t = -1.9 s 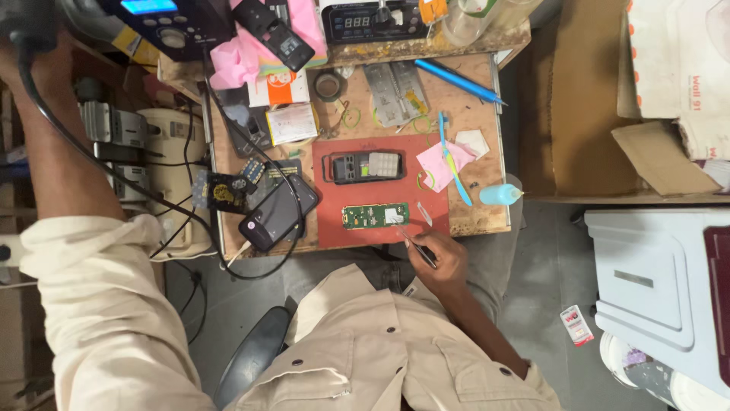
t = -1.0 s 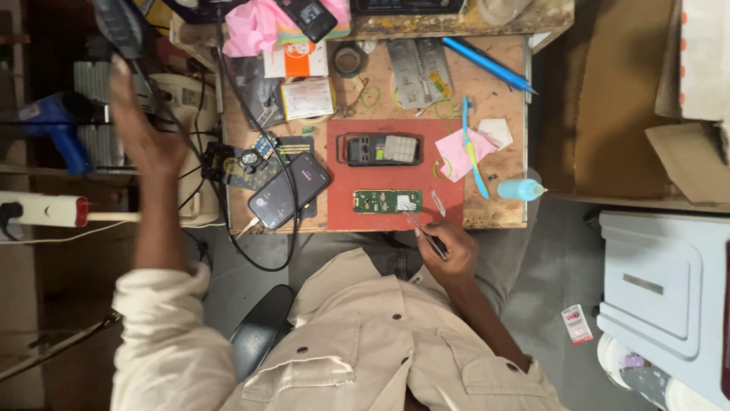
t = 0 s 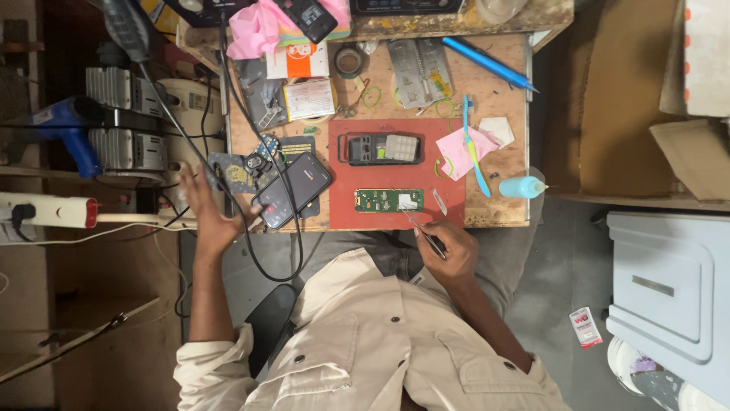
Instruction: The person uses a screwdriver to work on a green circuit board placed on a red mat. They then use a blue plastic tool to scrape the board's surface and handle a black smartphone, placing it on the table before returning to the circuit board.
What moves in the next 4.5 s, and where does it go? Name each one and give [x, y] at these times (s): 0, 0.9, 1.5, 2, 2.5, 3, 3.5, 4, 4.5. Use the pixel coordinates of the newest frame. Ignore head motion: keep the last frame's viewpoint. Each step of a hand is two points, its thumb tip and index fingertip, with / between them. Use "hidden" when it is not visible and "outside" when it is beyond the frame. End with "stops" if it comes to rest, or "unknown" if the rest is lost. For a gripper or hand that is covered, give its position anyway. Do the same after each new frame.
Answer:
black smartphone: [292, 191] [300, 186] [245, 185] [220, 168] [240, 166] [244, 182] [247, 196] stops
blue keypad board with black keypad piece: [262, 154] [262, 154] [262, 154] [262, 154] [262, 154] [262, 154] [292, 147] [290, 147] [288, 127]
black card with yellow SOLDIER text: [297, 150] [297, 150] [297, 150] [297, 150] [304, 180] stops
left hand: [256, 210]/[197, 165] [318, 206]/[290, 159] [274, 186]/[224, 162] [245, 168]/[200, 151] [264, 167]/[218, 151] [269, 183]/[225, 162] [291, 169]/[270, 148] [290, 156]/[269, 140] [287, 134]/[270, 118]

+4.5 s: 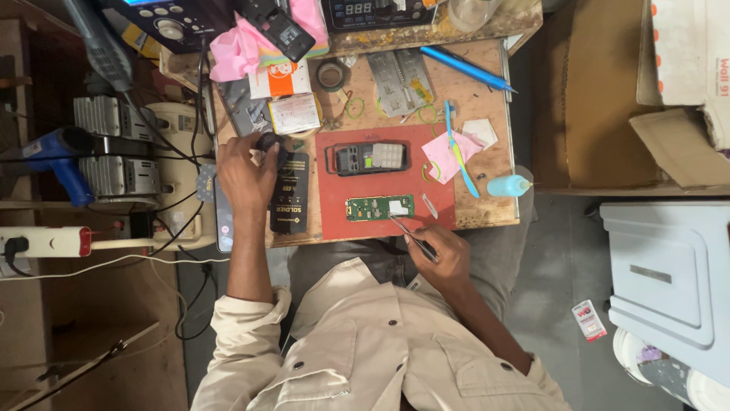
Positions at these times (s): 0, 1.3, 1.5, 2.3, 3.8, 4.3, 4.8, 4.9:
blue keypad board with black keypad piece: [267, 143] [294, 154] [296, 157] [301, 186] [356, 94] stops
left hand: [272, 148]/[255, 133] [303, 157]/[291, 151] [298, 158]/[288, 153] [302, 196]/[296, 176] [359, 227]/[352, 194] [364, 224]/[357, 190] stops

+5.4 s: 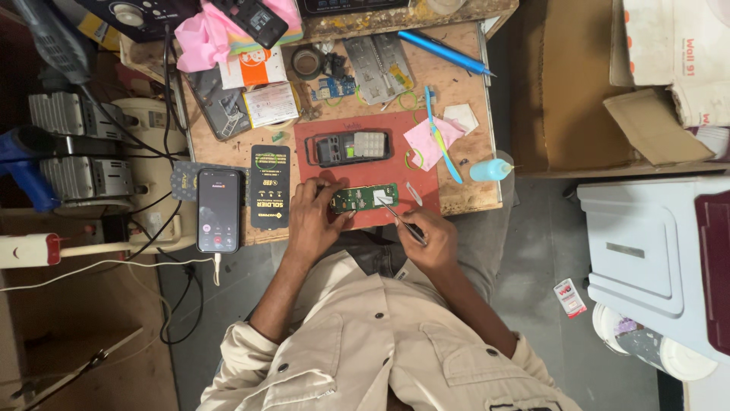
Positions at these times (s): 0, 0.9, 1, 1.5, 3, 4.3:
left hand: [351, 216]/[342, 184] [349, 216]/[342, 183] [349, 216]/[342, 183] [347, 214]/[341, 184] [340, 194]/[337, 178] [336, 189]/[329, 176]

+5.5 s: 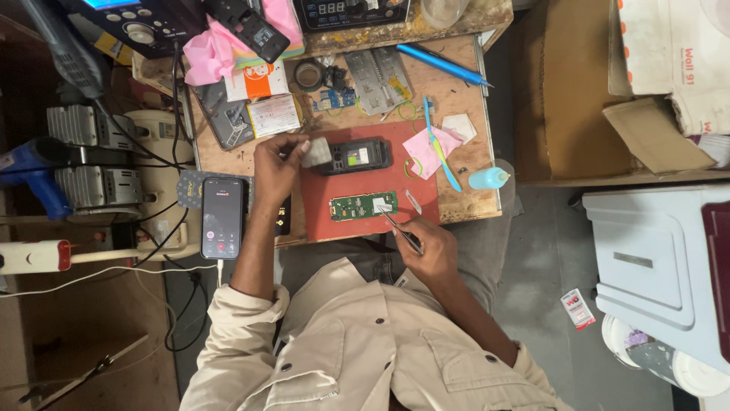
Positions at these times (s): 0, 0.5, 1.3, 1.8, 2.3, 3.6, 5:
grey rubber keypad: [316, 152] [326, 157] [329, 160] [325, 152] [324, 153] [332, 162] [334, 158]
left hand: [308, 145]/[308, 138] [320, 150]/[318, 141] [329, 159]/[320, 144] [324, 154]/[315, 138] [315, 157]/[306, 144] [336, 177]/[325, 149] [332, 174]/[331, 151]

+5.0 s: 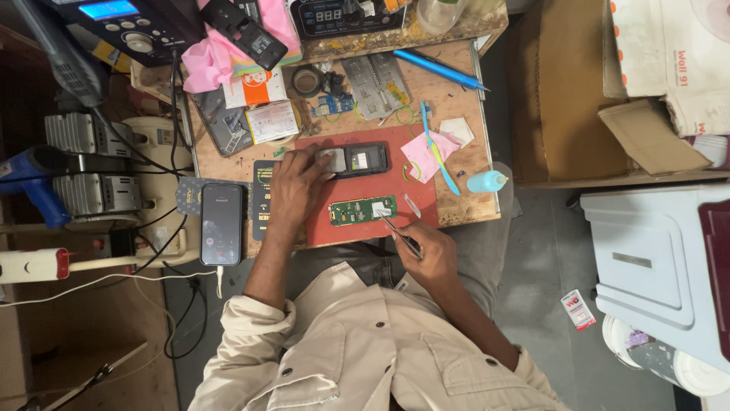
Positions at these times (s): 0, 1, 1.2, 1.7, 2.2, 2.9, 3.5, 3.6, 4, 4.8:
left hand: [330, 177]/[329, 155] [339, 184]/[335, 162] [338, 183]/[336, 162] [338, 182]/[339, 161] [334, 178]/[342, 161] [343, 212]/[344, 196] [355, 238]/[354, 212] [359, 239]/[357, 212] [360, 239]/[358, 209] [364, 244]/[363, 211]

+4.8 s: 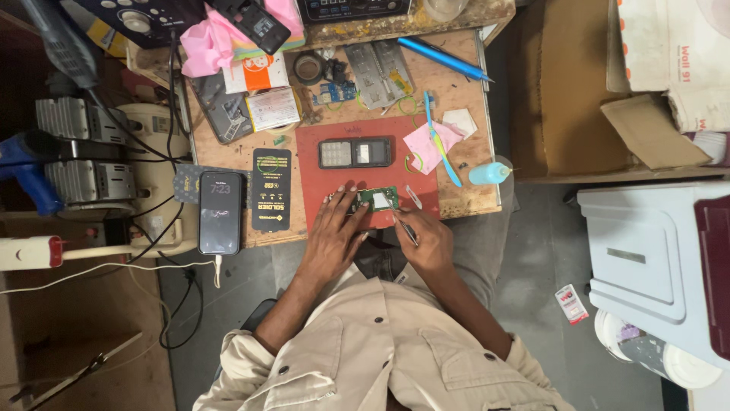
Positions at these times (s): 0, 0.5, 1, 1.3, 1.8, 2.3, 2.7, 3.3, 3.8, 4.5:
thin metal screwdriver-like tool: [405, 225] [406, 227] [404, 228] [404, 227] [407, 229] [408, 229] [405, 229] [402, 230] [403, 230] [455, 200]
left hand: [365, 237]/[365, 203] [364, 236]/[365, 203] [366, 237]/[366, 203] [366, 236]/[366, 203] [366, 237]/[365, 202] [366, 236]/[365, 203] [365, 237]/[364, 203] [365, 236]/[363, 203] [365, 237]/[363, 202] [350, 218]/[350, 179]
right hand: [399, 222]/[399, 212] [398, 223]/[400, 214] [397, 222]/[399, 214] [397, 223]/[398, 213] [398, 223]/[400, 213] [398, 221]/[400, 212] [397, 223]/[399, 214] [396, 223]/[397, 214] [397, 222]/[398, 213] [439, 201]/[456, 177]

